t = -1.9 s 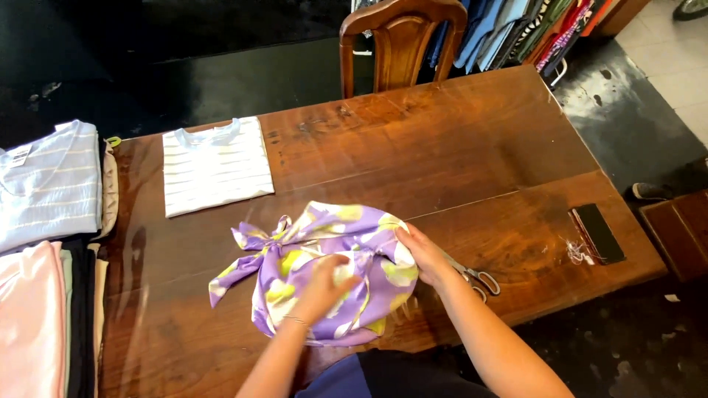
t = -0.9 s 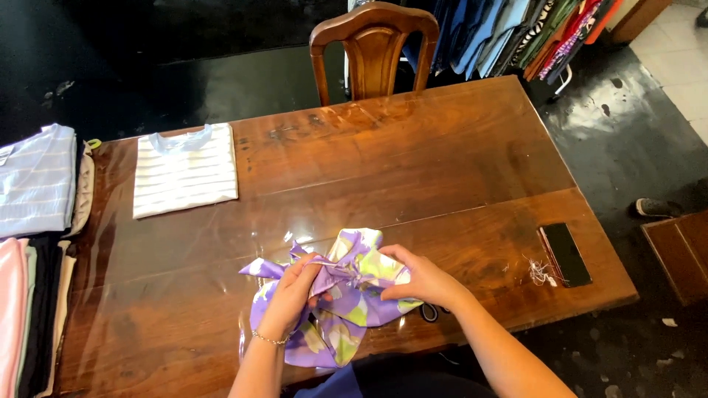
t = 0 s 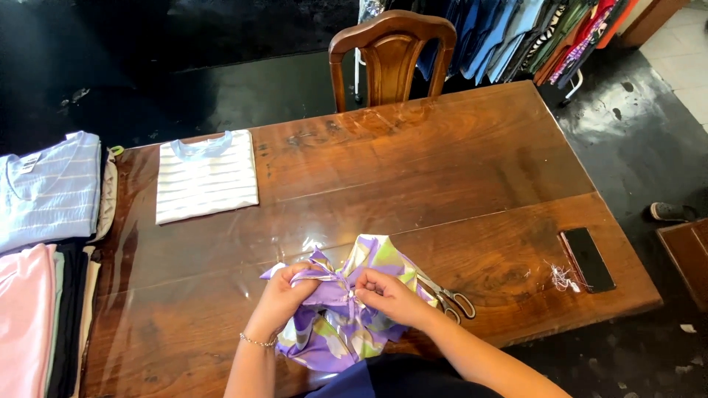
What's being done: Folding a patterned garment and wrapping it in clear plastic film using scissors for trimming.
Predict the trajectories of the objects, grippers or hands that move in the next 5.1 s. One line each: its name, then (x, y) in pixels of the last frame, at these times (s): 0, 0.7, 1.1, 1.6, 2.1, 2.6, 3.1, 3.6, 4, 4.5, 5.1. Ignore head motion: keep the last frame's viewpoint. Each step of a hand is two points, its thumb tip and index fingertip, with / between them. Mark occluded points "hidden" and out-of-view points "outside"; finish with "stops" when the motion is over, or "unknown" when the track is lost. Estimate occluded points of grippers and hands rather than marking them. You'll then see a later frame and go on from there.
purple floral satin garment: (343, 307) (343, 309) (343, 312) (347, 304) (349, 289) (360, 297) (357, 298) (358, 302) (362, 304) (366, 303) (385, 293)
black-handled metal scissors: (440, 292) (440, 292) (440, 292) (440, 292) (440, 292) (440, 292) (429, 292) (457, 284) (465, 295) (459, 304) (493, 311)
left hand: (320, 280)/(330, 276) (330, 298)/(334, 299) (326, 304)/(334, 298) (357, 310)/(359, 312) (383, 307)/(385, 306) (412, 297)/(413, 296) (415, 291)/(414, 292) (406, 286)/(407, 292) (420, 297)/(419, 301) (443, 302)/(445, 308) (473, 304)/(475, 305)
right hand: (357, 293)/(362, 298) (364, 300)/(367, 302) (364, 311)/(361, 300) (365, 316)/(368, 299) (389, 300)/(394, 304) (432, 281)/(434, 284) (445, 319)/(447, 297) (470, 314)/(459, 284) (466, 332)/(465, 289) (474, 342)/(459, 298) (495, 342)/(495, 310)

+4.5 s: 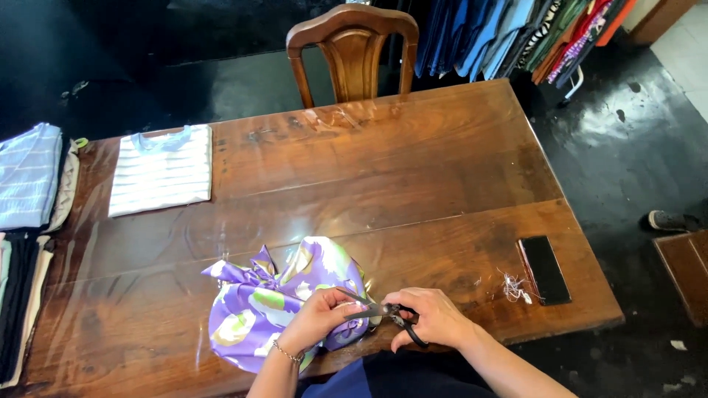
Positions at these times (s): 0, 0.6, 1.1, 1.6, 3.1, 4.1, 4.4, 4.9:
purple floral satin garment: (282, 305) (305, 296) (319, 290) (320, 286) (309, 300) (287, 298) (293, 296) (301, 293)
black-handled metal scissors: (384, 311) (427, 320) (459, 327) (504, 307) (402, 282) (367, 305) (394, 323) (402, 347)
left hand: (363, 308)/(366, 315) (398, 311)/(400, 313) (412, 302)/(407, 307) (378, 296)/(376, 299) (379, 313)/(379, 313) (340, 322)/(345, 327) (348, 322)/(348, 321) (369, 315)/(371, 314)
right hand: (390, 351)/(385, 305) (420, 352)/(426, 318) (441, 348)/(458, 331) (495, 307)/(484, 313) (387, 307)/(391, 287) (352, 318)/(358, 298) (366, 330)/(388, 309) (379, 372)/(416, 352)

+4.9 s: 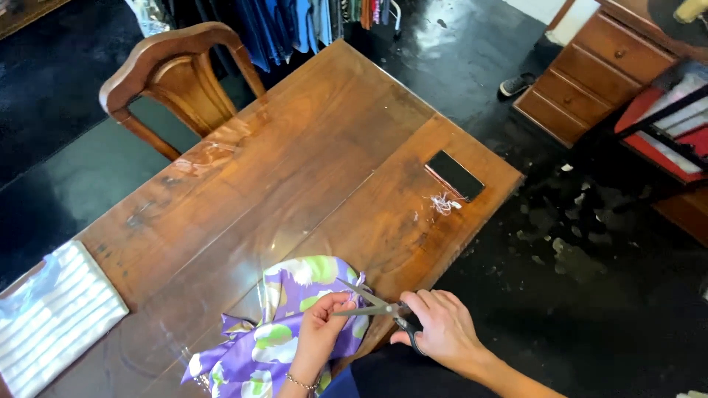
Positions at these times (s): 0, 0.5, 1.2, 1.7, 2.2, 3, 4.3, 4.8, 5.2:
purple floral satin garment: (282, 329) (287, 323) (293, 321) (295, 321) (295, 321) (289, 326) (275, 342) stops
black-handled metal scissors: (392, 310) (389, 298) (395, 293) (396, 290) (396, 290) (439, 226) (334, 312) (340, 296) (380, 310)
left hand: (351, 304)/(353, 302) (359, 300)/(359, 307) (367, 297)/(372, 292) (366, 296)/(370, 293) (370, 295)/(375, 299) (340, 288)/(343, 293) (307, 352)/(311, 348) (318, 349)/(324, 347) (332, 325)/(334, 327)
right hand: (387, 342)/(404, 304) (387, 323)/(404, 296) (394, 312)/(412, 291) (396, 313)/(413, 288) (395, 307)/(412, 289) (428, 252)/(450, 244) (342, 336)/(343, 318) (341, 322)/(344, 310) (372, 339)/(371, 306)

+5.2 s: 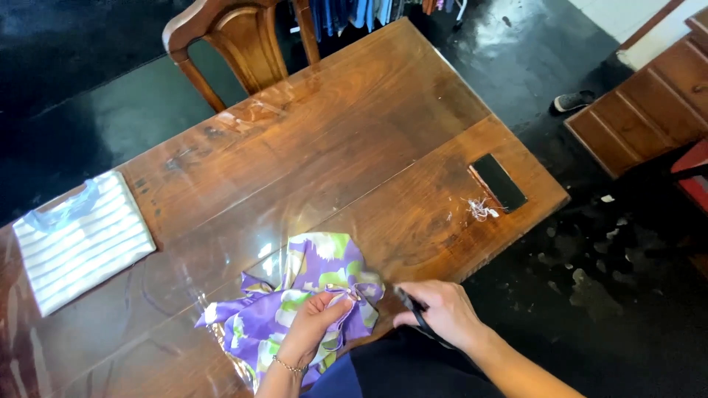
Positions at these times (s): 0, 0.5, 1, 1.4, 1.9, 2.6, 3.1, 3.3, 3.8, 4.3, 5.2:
purple floral satin garment: (293, 310) (292, 308) (293, 307) (296, 305) (299, 302) (303, 299) (310, 307) (305, 312) (300, 308) (290, 305) (295, 313)
black-handled metal scissors: (404, 297) (400, 306) (399, 304) (404, 303) (410, 303) (452, 260) (465, 230) (457, 230) (433, 223) stops
left hand: (352, 301)/(353, 303) (365, 301)/(361, 310) (367, 312)/(372, 302) (373, 309)/(380, 302) (377, 305)/(382, 299) (366, 287)/(363, 294) (328, 279)/(329, 287) (318, 282)/(322, 286) (271, 279)/(268, 274) (325, 303)/(316, 315) (296, 331)/(291, 328)
right hand: (391, 324)/(395, 292) (407, 343)/(410, 305) (410, 339)/(411, 302) (412, 337)/(418, 304) (418, 340)/(422, 306) (444, 287)/(454, 270) (453, 236)/(455, 245) (440, 239)/(445, 245) (433, 244)/(441, 234) (434, 245)/(437, 235) (341, 270)/(336, 272)

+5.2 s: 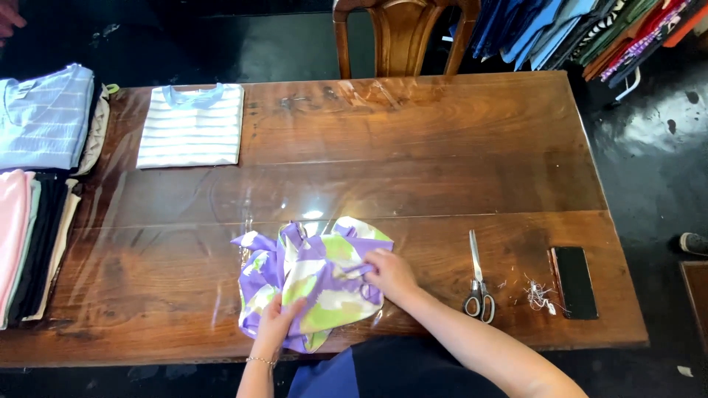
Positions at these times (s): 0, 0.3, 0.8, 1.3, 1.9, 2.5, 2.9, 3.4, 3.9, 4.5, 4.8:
purple floral satin garment: (312, 283) (307, 283) (292, 280) (290, 272) (292, 278) (280, 267) (280, 274) (275, 270) (212, 247) (252, 258) (245, 254)
left hand: (304, 299)/(301, 294) (292, 296)/(281, 309) (247, 256)/(258, 252) (253, 262)/(249, 247) (260, 250)/(261, 244) (294, 292)/(290, 296) (275, 270)/(265, 280) (241, 238)/(245, 244) (70, 187)/(73, 185) (264, 258)/(280, 237) (290, 265)/(288, 261)
right hand: (370, 272)/(366, 270) (375, 250)/(373, 247) (346, 268)/(343, 267) (315, 296)/(318, 297) (327, 313)/(335, 280) (313, 306)/(322, 275) (316, 275)/(322, 254) (287, 303)/(292, 280) (294, 303)/(284, 277) (307, 260)/(316, 267) (274, 296)/(295, 280)

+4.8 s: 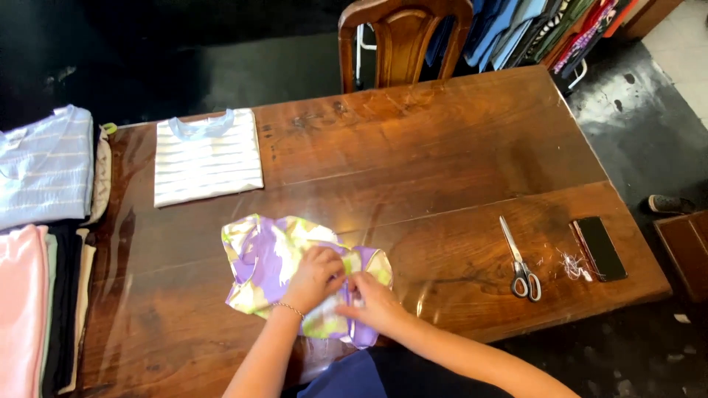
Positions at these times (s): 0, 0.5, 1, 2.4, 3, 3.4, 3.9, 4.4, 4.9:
purple floral satin garment: (297, 274) (299, 279) (317, 280) (362, 312) (348, 300) (352, 293) (343, 281) stops
left hand: (345, 278)/(340, 274) (348, 288)/(330, 290) (346, 274)/(338, 292) (364, 284)/(365, 292) (308, 276)/(307, 275) (301, 270)/(305, 260) (356, 291)/(342, 289) (316, 309)/(314, 311) (353, 337)/(343, 344)
right hand: (336, 311)/(351, 292) (366, 272)/(371, 269) (388, 283)/(388, 279) (397, 269)/(386, 252) (411, 259)/(397, 245) (401, 245)/(398, 238) (384, 318)/(382, 288) (405, 277)/(411, 279) (420, 304)/(421, 303)

